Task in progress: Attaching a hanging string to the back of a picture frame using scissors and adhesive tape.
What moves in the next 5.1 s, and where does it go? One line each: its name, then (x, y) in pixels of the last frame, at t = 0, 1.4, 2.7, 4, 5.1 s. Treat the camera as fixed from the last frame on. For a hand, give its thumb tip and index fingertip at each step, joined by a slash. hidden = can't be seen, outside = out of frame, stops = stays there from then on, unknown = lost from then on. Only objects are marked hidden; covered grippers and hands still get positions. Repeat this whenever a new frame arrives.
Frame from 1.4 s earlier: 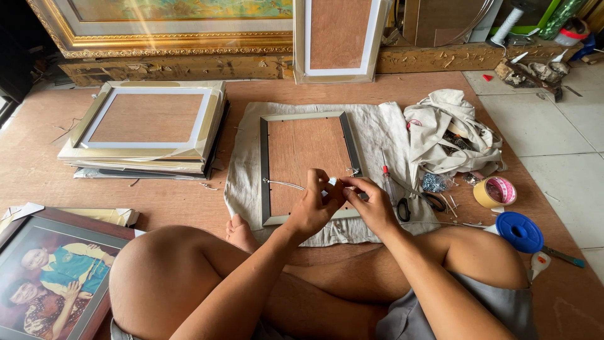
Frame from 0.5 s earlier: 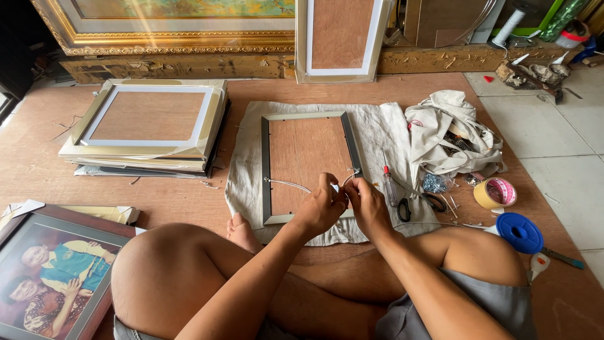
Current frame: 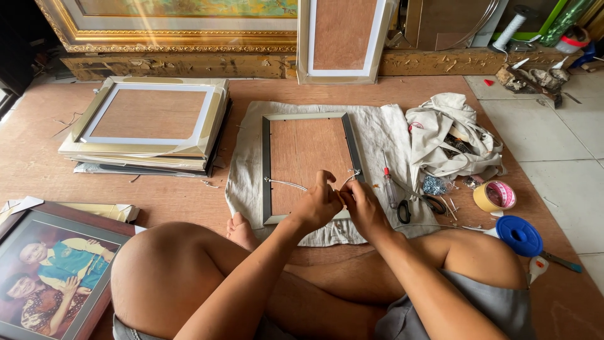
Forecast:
brown adhesive tape roll: (336, 198) (333, 204) (330, 207) (329, 213) (335, 243)
black-handled scissors: (417, 203) (408, 202) (385, 215) (381, 218) (407, 197)
left hand: (337, 202)/(334, 184) (349, 199)/(344, 179) (342, 204)/(345, 185) (342, 211)/(346, 192) (340, 218)/(347, 175)
right hand: (340, 193)/(340, 193) (405, 201)/(420, 192) (381, 233)/(370, 213) (380, 236)/(369, 217) (398, 202)/(411, 196)

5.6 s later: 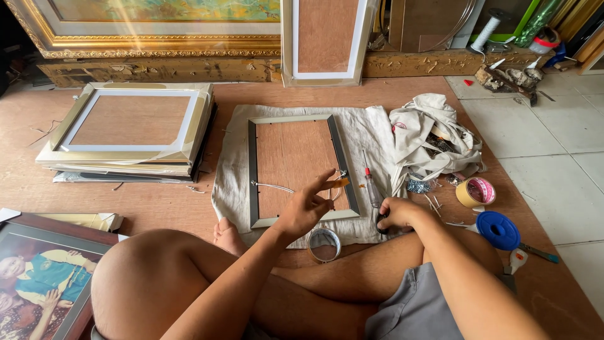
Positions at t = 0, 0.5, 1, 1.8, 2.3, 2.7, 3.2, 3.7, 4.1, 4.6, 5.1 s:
black-handled scissors: (379, 210) (399, 211) stops
small piece of brown tape: (336, 183) (334, 175) (358, 144) (352, 146) (347, 152) (346, 154) (349, 153) (350, 151) (353, 152) (352, 154) (348, 157)
white hanging string: (283, 188) (283, 188) (314, 191) (304, 174) (304, 176) (303, 178) (304, 178) (304, 177) (306, 184) (302, 179) (296, 175)
left hand: (328, 206)/(334, 168) (330, 199)/(330, 154) (326, 176)/(321, 169) (348, 159)/(349, 156) (340, 155)/(339, 154) (341, 156)/(338, 157) (341, 156)/(339, 157) (343, 155)/(339, 157) (350, 176)/(345, 177) (348, 170)/(343, 163) (351, 170)/(344, 164)
right hand: (381, 228)/(384, 215) (346, 169)/(345, 173) (361, 143)/(360, 142) (352, 149)/(350, 150) (348, 159)/(347, 157) (346, 163)/(346, 155) (346, 161)/(344, 142) (348, 159)/(345, 139) (352, 159)/(347, 141) (353, 158)/(345, 145) (350, 163)/(343, 149)

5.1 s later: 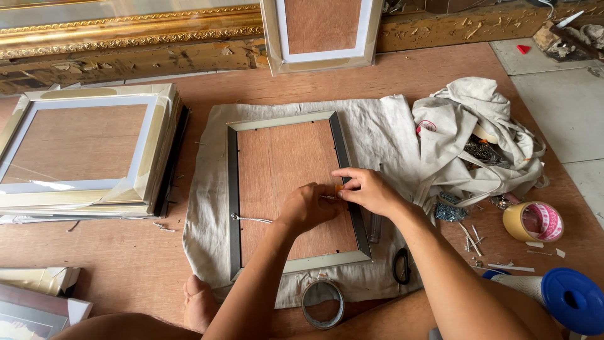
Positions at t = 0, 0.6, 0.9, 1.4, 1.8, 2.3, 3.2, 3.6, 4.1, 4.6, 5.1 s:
left hand: (341, 211)/(334, 199) (336, 206)/(332, 200) (331, 195)/(330, 196) (332, 192)/(331, 195) (330, 193)/(331, 195) stops
right hand: (341, 196)/(333, 176) (341, 197)/(332, 177) (342, 195)/(335, 174) (349, 188)/(348, 179) (346, 194)/(340, 183) (343, 194)/(341, 185) (344, 208)/(335, 190) (332, 206)/(340, 200) (343, 196)/(346, 193) (342, 187)/(342, 187) (342, 184)/(345, 175)

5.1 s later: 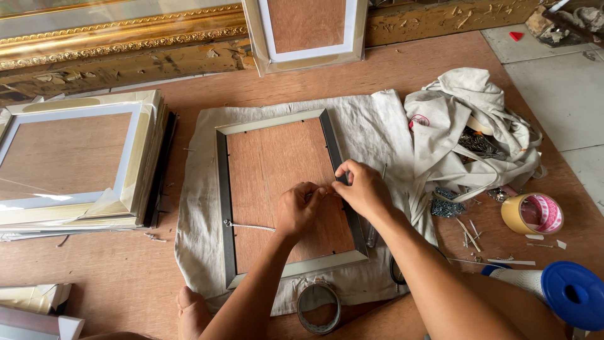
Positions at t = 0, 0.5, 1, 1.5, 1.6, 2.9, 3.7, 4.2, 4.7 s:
black-handled scissors: (399, 267) (399, 267) (399, 267) (399, 267) (399, 267) hidden (400, 278) (394, 253) (339, 250)
small piece of brown tape: (328, 190) (328, 192) (327, 191) (326, 191) (328, 192) (331, 204) hidden hidden hidden
left hand: (322, 192)/(322, 197) (323, 191)/(323, 198) (323, 193)/(323, 198) (321, 191)/(321, 197) (322, 191)/(322, 198) (322, 211)/(328, 205) (330, 200)/(331, 201) stops
right hand: (337, 186)/(339, 177) (342, 199)/(334, 193) (328, 203)/(335, 202) (332, 189)/(329, 194) (335, 183)/(331, 183) (344, 205)/(339, 199) (389, 281)/(430, 259) (386, 264)/(407, 246) (335, 266)/(371, 259)

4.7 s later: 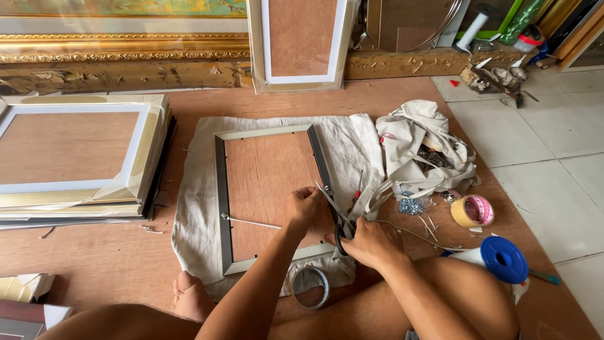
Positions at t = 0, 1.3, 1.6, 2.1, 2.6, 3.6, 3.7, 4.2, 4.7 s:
right hand: (335, 235)/(361, 234) (325, 227)/(348, 239) (323, 224)/(350, 239) (328, 227)/(346, 240) (330, 225)/(349, 238) (327, 224)/(351, 236) (329, 223)/(349, 235) (336, 225)/(361, 232) (334, 227)/(359, 237)

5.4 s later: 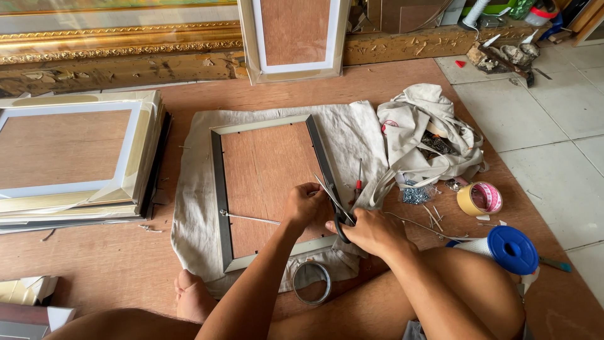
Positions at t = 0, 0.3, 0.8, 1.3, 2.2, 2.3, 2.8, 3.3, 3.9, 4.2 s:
black-handled scissors: (338, 209) (339, 210) (337, 210) (337, 210) (381, 187) (379, 189) (376, 201) (374, 202) (367, 201) (364, 206)
white hanging string: (274, 222) (274, 222) (273, 223) (273, 222) (276, 222) (277, 222) (277, 224) (266, 221) (255, 229) (252, 232)
left hand: (325, 194)/(327, 192) (323, 194)/(326, 192) (324, 193)/(326, 191) (324, 194)/(325, 191) (316, 193)/(316, 183) (318, 194)/(319, 183) (320, 194)/(321, 193) (321, 216)/(311, 212) (285, 251)/(286, 237) (291, 258)/(293, 237)
right hand: (332, 222)/(358, 230) (331, 226)/(357, 240) (328, 220)/(352, 237) (326, 220)/(349, 235) (369, 189)/(382, 208) (366, 197)/(383, 210) (375, 214)/(375, 207) (377, 214)/(370, 214) (372, 211)/(364, 214) (363, 221)/(357, 213)

